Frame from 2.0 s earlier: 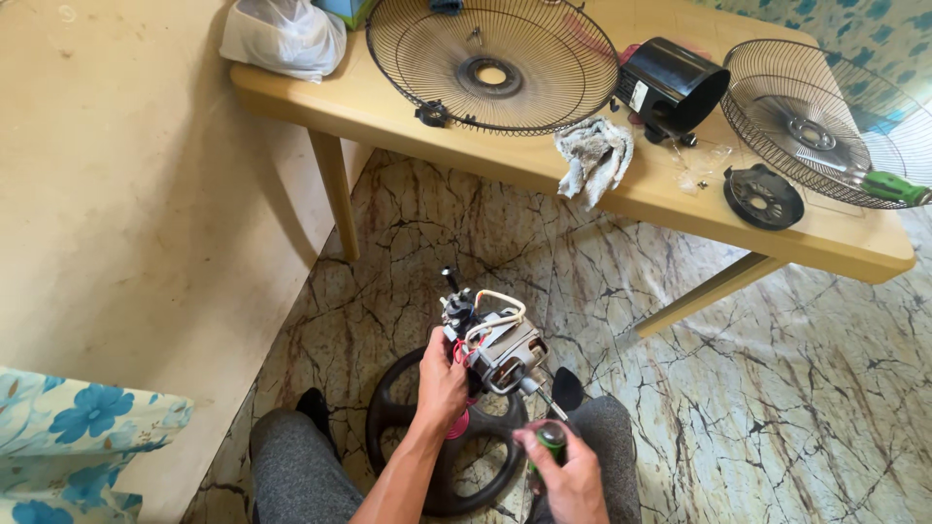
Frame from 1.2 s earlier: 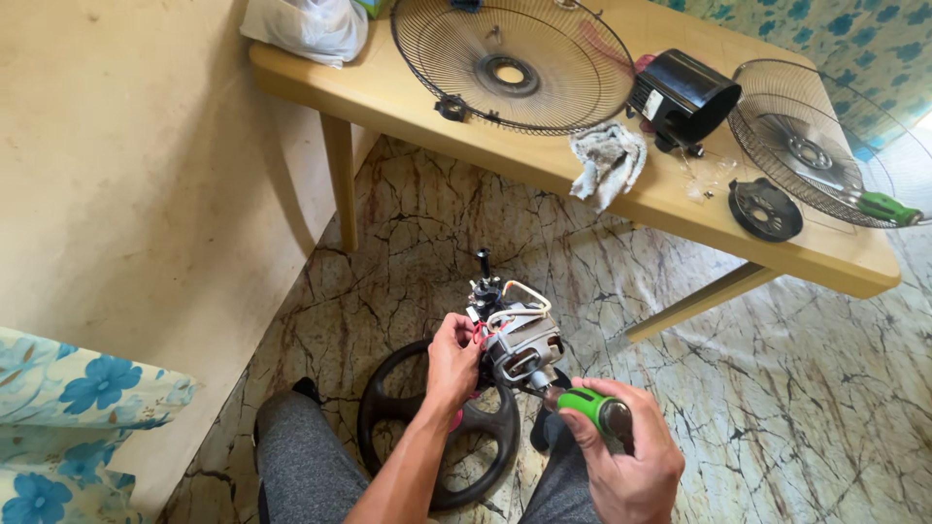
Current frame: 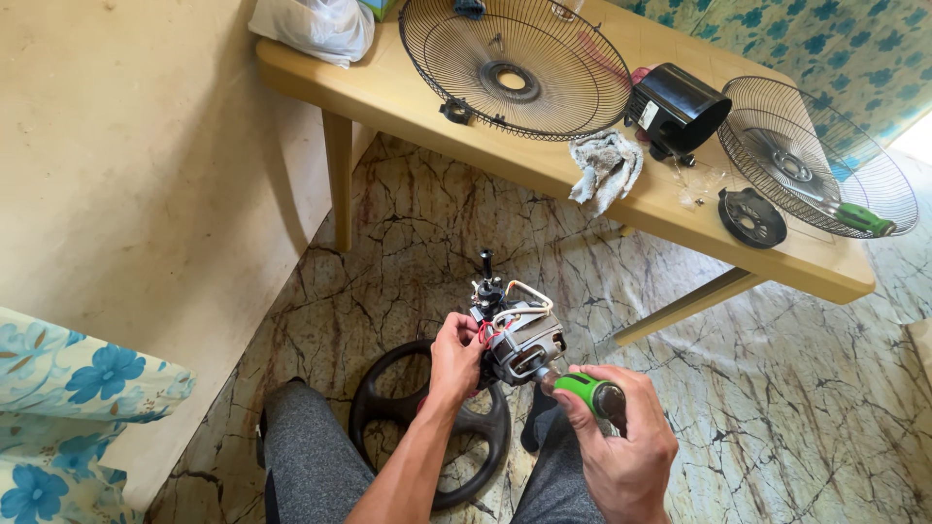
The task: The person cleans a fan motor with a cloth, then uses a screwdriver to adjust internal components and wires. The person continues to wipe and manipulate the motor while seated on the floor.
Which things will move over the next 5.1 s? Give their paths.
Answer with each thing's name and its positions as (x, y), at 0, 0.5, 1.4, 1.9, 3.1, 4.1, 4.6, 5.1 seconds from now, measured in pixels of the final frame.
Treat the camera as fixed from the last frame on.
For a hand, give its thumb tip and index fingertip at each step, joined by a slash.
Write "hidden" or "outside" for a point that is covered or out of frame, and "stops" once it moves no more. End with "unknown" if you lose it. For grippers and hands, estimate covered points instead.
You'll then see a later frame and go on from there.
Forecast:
green-handled screwdriver: (584, 392) (585, 385) (568, 374) (566, 384) (552, 378) (558, 385) (566, 375) (566, 378)
right hand: (561, 391)/(590, 370) (563, 389)/(591, 368) (561, 384)/(570, 340) (554, 393)/(567, 369) (541, 395)/(545, 375) (549, 407)/(556, 373) (558, 394)/(560, 346) (559, 392)/(559, 363)

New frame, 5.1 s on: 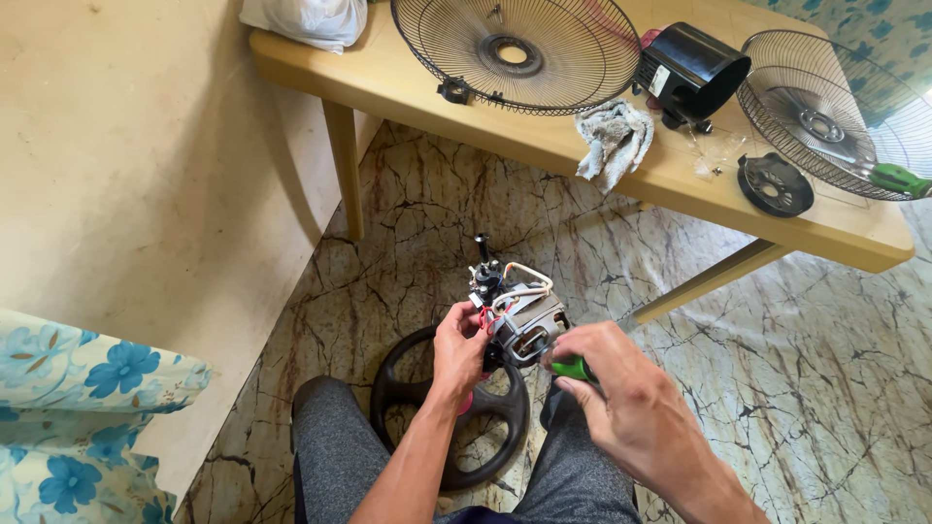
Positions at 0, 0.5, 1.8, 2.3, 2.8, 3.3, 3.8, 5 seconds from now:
green-handled screwdriver: (569, 367) (571, 363) (580, 373) (586, 372) (590, 371) (588, 368) (583, 365) (584, 377)
right hand: (563, 381)/(562, 351) (560, 379)/(563, 343) (579, 390)/(575, 356) (578, 390)/(579, 354) (575, 386)/(587, 352) (583, 389)/(581, 352) (565, 386)/(576, 349) (575, 397)/(575, 349)

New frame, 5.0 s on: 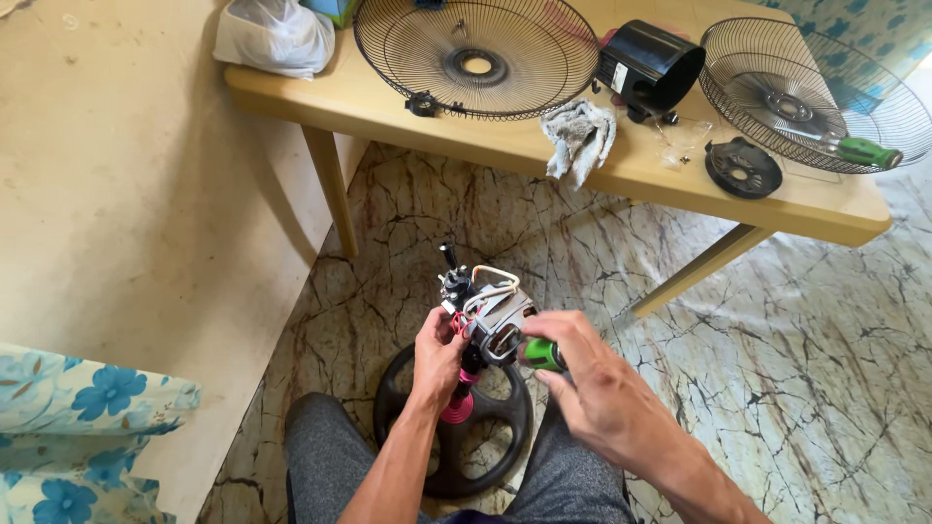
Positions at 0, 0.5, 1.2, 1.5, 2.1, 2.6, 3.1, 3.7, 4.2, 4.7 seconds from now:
green-handled screwdriver: (540, 354) (544, 350) (550, 344) (582, 375) (552, 410) (524, 395) (529, 418) (516, 420) (574, 389) (594, 294)
left hand: (470, 326)/(465, 311) (470, 324)/(466, 309) (469, 324)/(462, 305) (465, 329)/(452, 305) (450, 347)/(449, 337) (453, 355)/(450, 345) (470, 353)/(474, 347) (451, 363)/(464, 353) (559, 404)/(562, 403) (587, 284)/(584, 253)
right hand: (534, 374)/(530, 328) (522, 369)/(546, 318) (530, 358)/(547, 324) (578, 378)/(599, 347) (552, 392)/(557, 377) (513, 369)/(517, 364) (529, 372)/(526, 373) (518, 378)/(512, 364) (579, 348)/(576, 355) (585, 249)/(586, 235)

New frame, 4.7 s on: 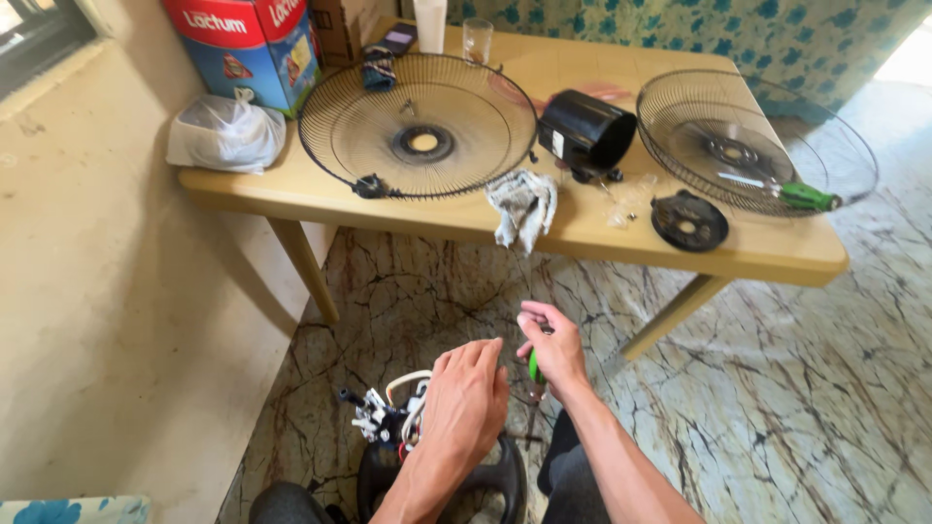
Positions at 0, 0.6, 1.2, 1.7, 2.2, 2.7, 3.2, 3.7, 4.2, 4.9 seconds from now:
fan motor on pedestal stand: (408, 418) (408, 418) (408, 418) (408, 418) (408, 418) (408, 418) (408, 418) (408, 418) (408, 418) (378, 419)
green-handled screwdriver: (536, 365) (513, 303) (508, 366) (497, 356) hidden hidden hidden outside outside (436, 472)
dirty white cloth: (521, 207) (524, 211) (472, 321) (442, 327) (405, 417) (376, 462) (364, 505) (373, 494) (366, 500) (333, 436)
left hand: (503, 372)/(499, 339) (483, 347)/(469, 310) (472, 337)/(472, 322) (410, 303)/(431, 294) (364, 370)/(387, 360) (346, 471)/(343, 440) (330, 459)/(335, 457) (318, 450)/(349, 463) (303, 447)/(338, 451) (363, 475)/(374, 421)
right hand: (522, 320)/(525, 304) (505, 258)/(512, 240) (480, 322)/(475, 318) (470, 355)/(469, 324) (396, 421)/(400, 409) (362, 483)/(366, 453) (382, 505)/(379, 493) (410, 484)/(403, 480) (413, 487)/(412, 484) (408, 453)/(418, 402)

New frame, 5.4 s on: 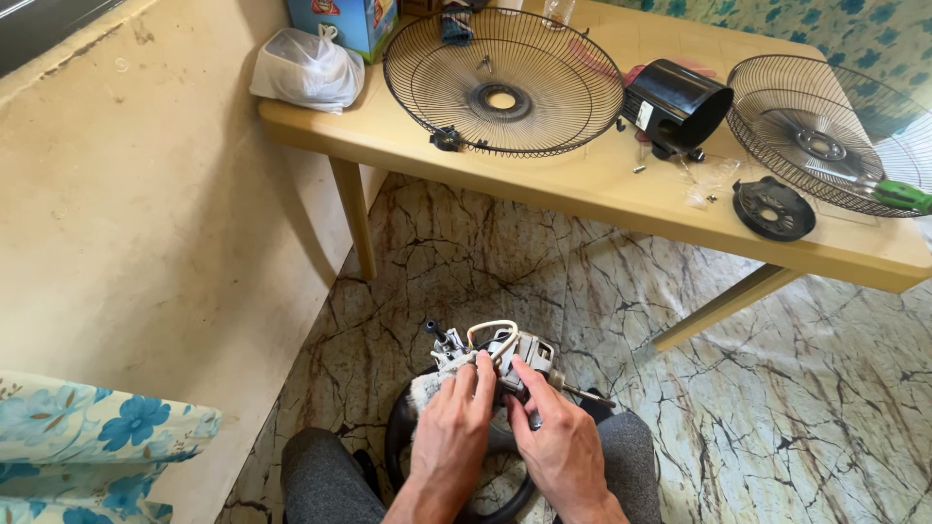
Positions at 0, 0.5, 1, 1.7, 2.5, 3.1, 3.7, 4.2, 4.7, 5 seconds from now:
dirty white cloth: (428, 387) (442, 401) (459, 370) (406, 353) (424, 415) (444, 402) (407, 361) (445, 405) (427, 395) (392, 336)
left hand: (468, 412)/(477, 353) (401, 380)/(392, 359) (463, 361)/(450, 355) (396, 354)/(399, 346) (438, 370)/(434, 351) (443, 349)/(439, 354) (393, 354)/(403, 335) (442, 340)/(442, 341) (392, 341)/(409, 347) (362, 349)/(379, 331)
right hand: (511, 401)/(518, 353) (510, 398)/(522, 350) (473, 401)/(485, 340) (448, 403)/(470, 329) (449, 401)/(456, 339) (452, 398)/(458, 345) (454, 394)/(459, 354) (454, 399)/(457, 361) (458, 401)/(455, 374) (457, 401)/(454, 373)

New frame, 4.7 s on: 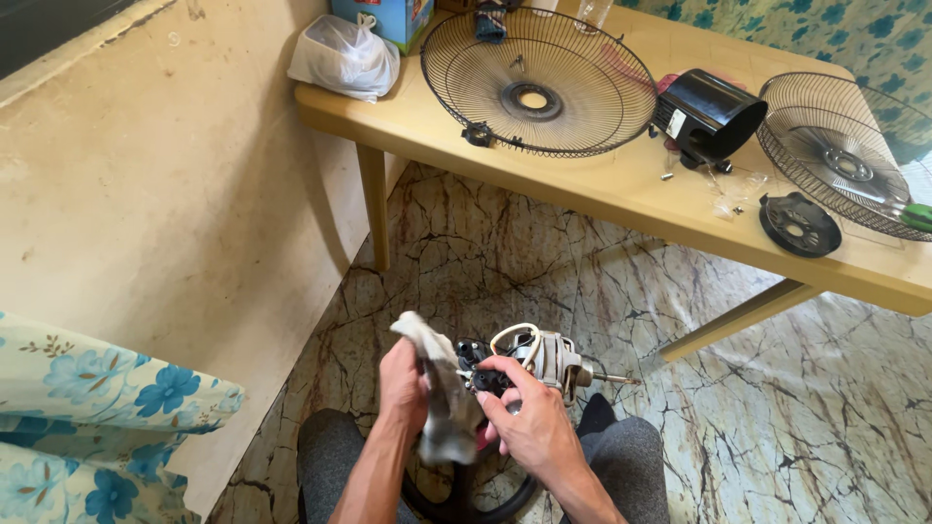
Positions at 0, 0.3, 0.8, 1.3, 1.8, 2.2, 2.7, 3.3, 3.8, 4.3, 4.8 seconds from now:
dirty white cloth: (443, 390) (411, 330) (460, 411) (449, 392) (438, 388) (456, 391) (455, 405) (458, 391) (449, 391) (434, 415) (437, 435)
left hand: (410, 335)/(426, 341) (381, 341)/(399, 325) (455, 374)/(464, 347) (460, 391)/(460, 358) (428, 384)/(435, 358) (458, 392)/(463, 380) (457, 399)/(464, 368) (468, 375)/(468, 348) (464, 369)/(469, 356) (474, 379)/(483, 375) (475, 389)/(485, 381)
right hand: (481, 395)/(478, 369) (480, 395)/(477, 368) (484, 403)/(476, 376) (492, 407)/(484, 359) (491, 400)/(482, 363) (490, 397)/(482, 362) (489, 397)/(482, 365) (490, 399)/(480, 369) (499, 413)/(480, 383) (501, 420)/(482, 383) (506, 418)/(482, 378)

